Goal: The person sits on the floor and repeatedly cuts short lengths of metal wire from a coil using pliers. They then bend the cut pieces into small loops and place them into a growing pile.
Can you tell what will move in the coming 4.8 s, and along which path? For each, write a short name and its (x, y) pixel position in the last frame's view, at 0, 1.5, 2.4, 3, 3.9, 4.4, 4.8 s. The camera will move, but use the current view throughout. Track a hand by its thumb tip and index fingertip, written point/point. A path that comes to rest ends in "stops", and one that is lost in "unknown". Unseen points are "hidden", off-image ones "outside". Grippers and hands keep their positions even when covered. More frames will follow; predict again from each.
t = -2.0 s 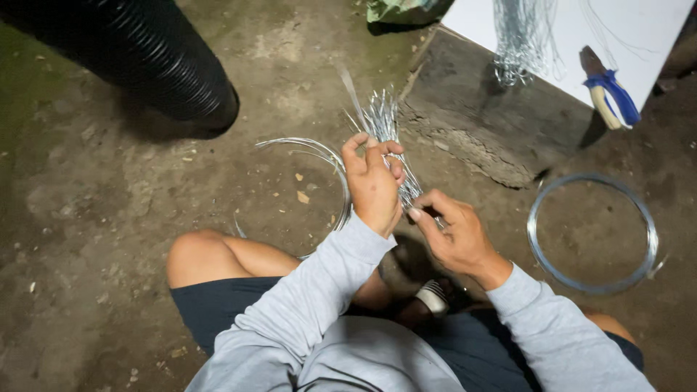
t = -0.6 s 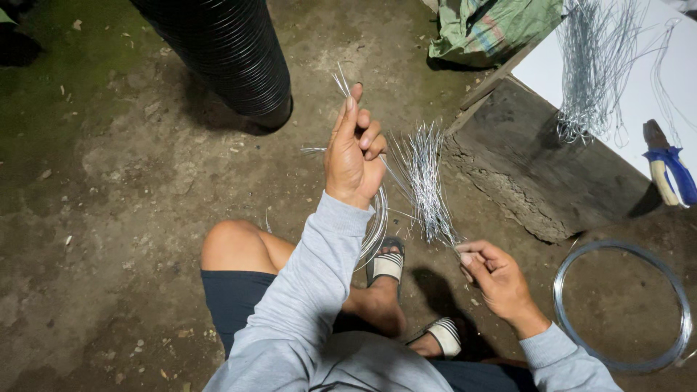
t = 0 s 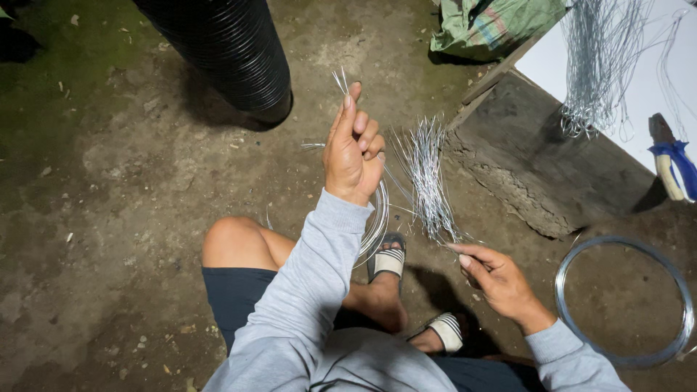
small bunch of silver wire strands: (392, 176) (437, 214) (416, 232) (446, 238) (424, 213) (438, 230) (447, 242)
left hand: (344, 100)/(357, 85) (465, 244)/(483, 224) (466, 251)/(476, 242) (468, 247)/(472, 242) (468, 241)/(471, 234) (462, 236)/(463, 232) (469, 253)/(473, 248)
right hand: (463, 262)/(449, 247) (482, 242)/(478, 239) (500, 255)/(490, 239) (498, 253)/(490, 241) (483, 259)/(486, 248) (460, 252)/(454, 244) (499, 250)/(493, 240)

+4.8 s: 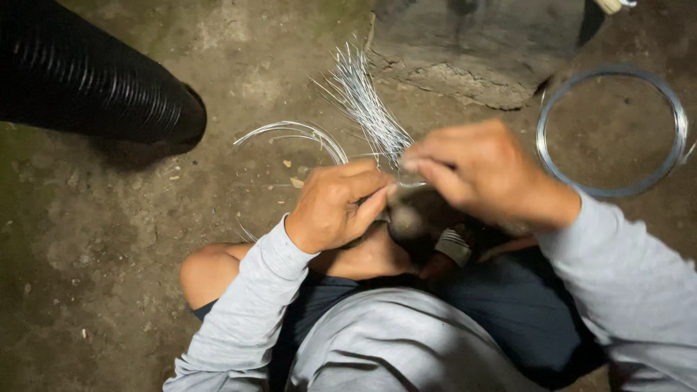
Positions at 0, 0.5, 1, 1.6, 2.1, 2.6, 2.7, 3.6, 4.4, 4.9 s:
blue and cream handled pliers: (613, 4) (613, 4) (613, 4) (613, 4) (613, 4) (613, 4) (613, 4) (613, 4) outside (388, 126)
small bunch of silver wire strands: (365, 189) (369, 187) (367, 190) (377, 196) (374, 183) (376, 195) (373, 185) (345, 150) (336, 162) (312, 168)
left hand: (390, 190)/(393, 183) (374, 179)/(368, 176) (379, 191)/(380, 187) (383, 201)/(385, 195) (372, 185)/(367, 185) (381, 196)/(383, 191) (374, 187)/(375, 183) (347, 154)/(350, 155) (336, 171)/(346, 174) (315, 171)/(322, 178)
right hand: (421, 169)/(412, 162) (402, 205)/(391, 196) (396, 194)/(387, 193) (397, 173)/(389, 175) (398, 199)/(392, 197) (394, 177)/(386, 185) (392, 189)/(382, 196) (500, 76)/(499, 65) outside (443, 143)/(429, 150)

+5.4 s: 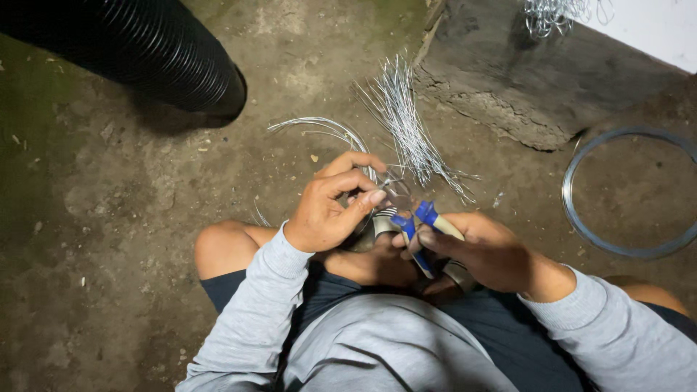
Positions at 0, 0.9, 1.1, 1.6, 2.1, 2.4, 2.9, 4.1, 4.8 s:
blue and cream handled pliers: (416, 218) (418, 223) (418, 224) (420, 221) (419, 223) (418, 219) (445, 212) (579, 137) (605, 156)
small bunch of silver wire strands: (372, 194) (383, 202) (385, 201) (387, 199) (388, 202) (385, 191) (369, 171) (441, 191) (448, 104)
left hand: (378, 196)/(375, 196) (389, 207)/(382, 214) (390, 207)/(383, 214) (392, 205)/(383, 208) (391, 212)/(381, 216) (390, 196)/(383, 199) (374, 161)/(377, 163) (397, 207)/(390, 192) (381, 194)/(388, 171)
right hand: (426, 233)/(402, 245) (423, 241)/(407, 259) (421, 241)/(418, 266) (424, 237)/(417, 261) (422, 238)/(423, 266) (427, 234)/(416, 249) (452, 223)/(441, 225) (537, 166)/(547, 145) (538, 169)/(555, 156)

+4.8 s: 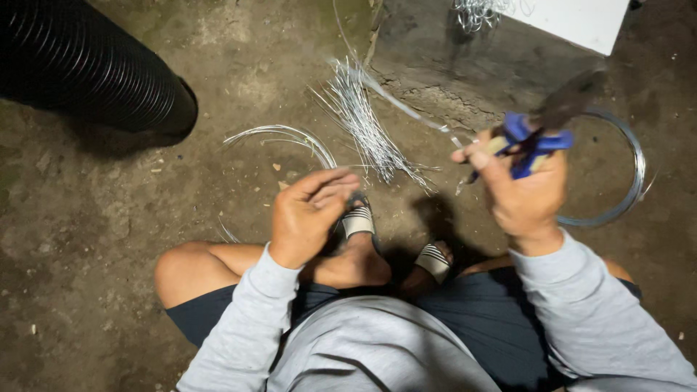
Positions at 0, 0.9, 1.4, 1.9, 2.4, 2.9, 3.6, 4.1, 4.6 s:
blue and cream handled pliers: (534, 135) (415, 213) (408, 185) (388, 193) (389, 196) (390, 197) (388, 200) (387, 203) (390, 207)
small bunch of silver wire strands: (392, 100) (347, 126) (336, 159) (431, 94) (421, 105) (420, 103) (399, 97) (391, 98) (394, 99)
left hand: (341, 195)/(345, 172) (390, 179)/(395, 172) (337, 171)/(332, 154) (344, 189)/(341, 161) (342, 192)/(341, 166) (343, 191)/(344, 175) (350, 182)/(345, 188) (350, 179)/(348, 179) (355, 179)/(359, 183)
right hand: (481, 153)/(494, 140) (397, 210)/(414, 189) (397, 199)/(409, 191) (385, 213)/(384, 195) (385, 217)/(386, 197) (388, 215)/(392, 204) (386, 220)/(386, 204) (381, 224)/(380, 205) (381, 221)/(384, 213)

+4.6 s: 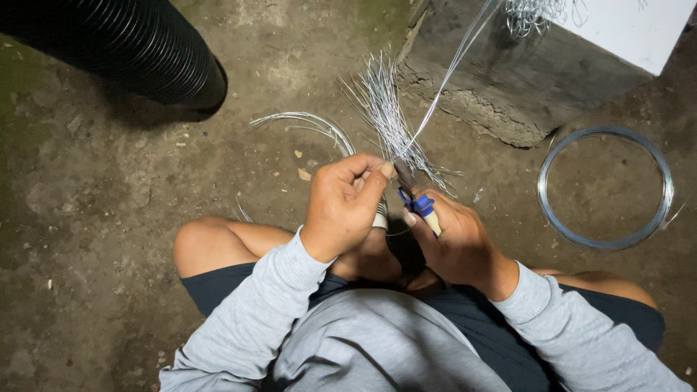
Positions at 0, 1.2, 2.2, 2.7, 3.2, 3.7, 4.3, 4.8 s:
blue and cream handled pliers: (418, 203) (423, 199) (641, 67) (626, 39) hidden hidden hidden (679, 64)
small bunch of silver wire strands: (440, 94) (440, 93) outside outside hidden hidden hidden hidden
small bunch of silver wire strands: hidden hidden hidden hidden hidden hidden (594, 214) (548, 129)
left hand: (388, 170)/(390, 175) (389, 164)/(397, 176) outside/(523, 7) outside/(490, 5) (451, 4)/(457, 18) (418, 93)/(409, 117) (441, 170)/(448, 166) (449, 92)/(438, 80)
right hand: (408, 216)/(411, 208) (411, 213)/(415, 202) (629, 85)/(651, 86) (611, 60)/(640, 58) (595, 77)/(601, 68) (558, 168)/(560, 166) (583, 183)/(575, 169) (581, 163)/(570, 158)

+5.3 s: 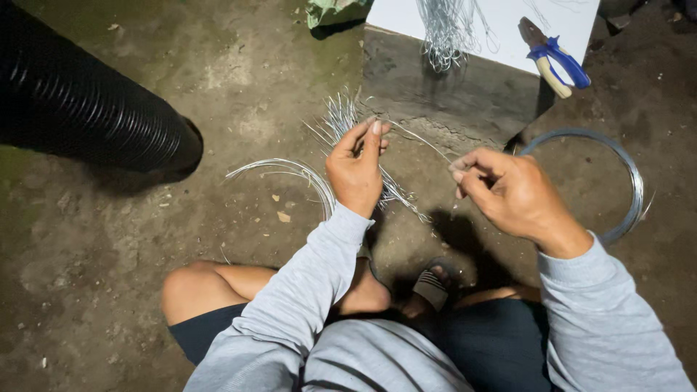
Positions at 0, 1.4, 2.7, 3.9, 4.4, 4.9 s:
small bunch of silver wire strands: (425, 143) (392, 147) (356, 136) (359, 133) (375, 115) (434, 161)
left hand: (375, 129)/(375, 119) (364, 104)/(384, 96) (351, 147)/(368, 142) (356, 148)/(373, 144) (366, 165)/(380, 174) (370, 221)/(374, 215)
right hand: (461, 173)/(458, 170) (394, 181)/(387, 187) (376, 244)/(388, 213) (378, 231)/(382, 206) (399, 193)/(396, 179) (474, 133)/(464, 121)

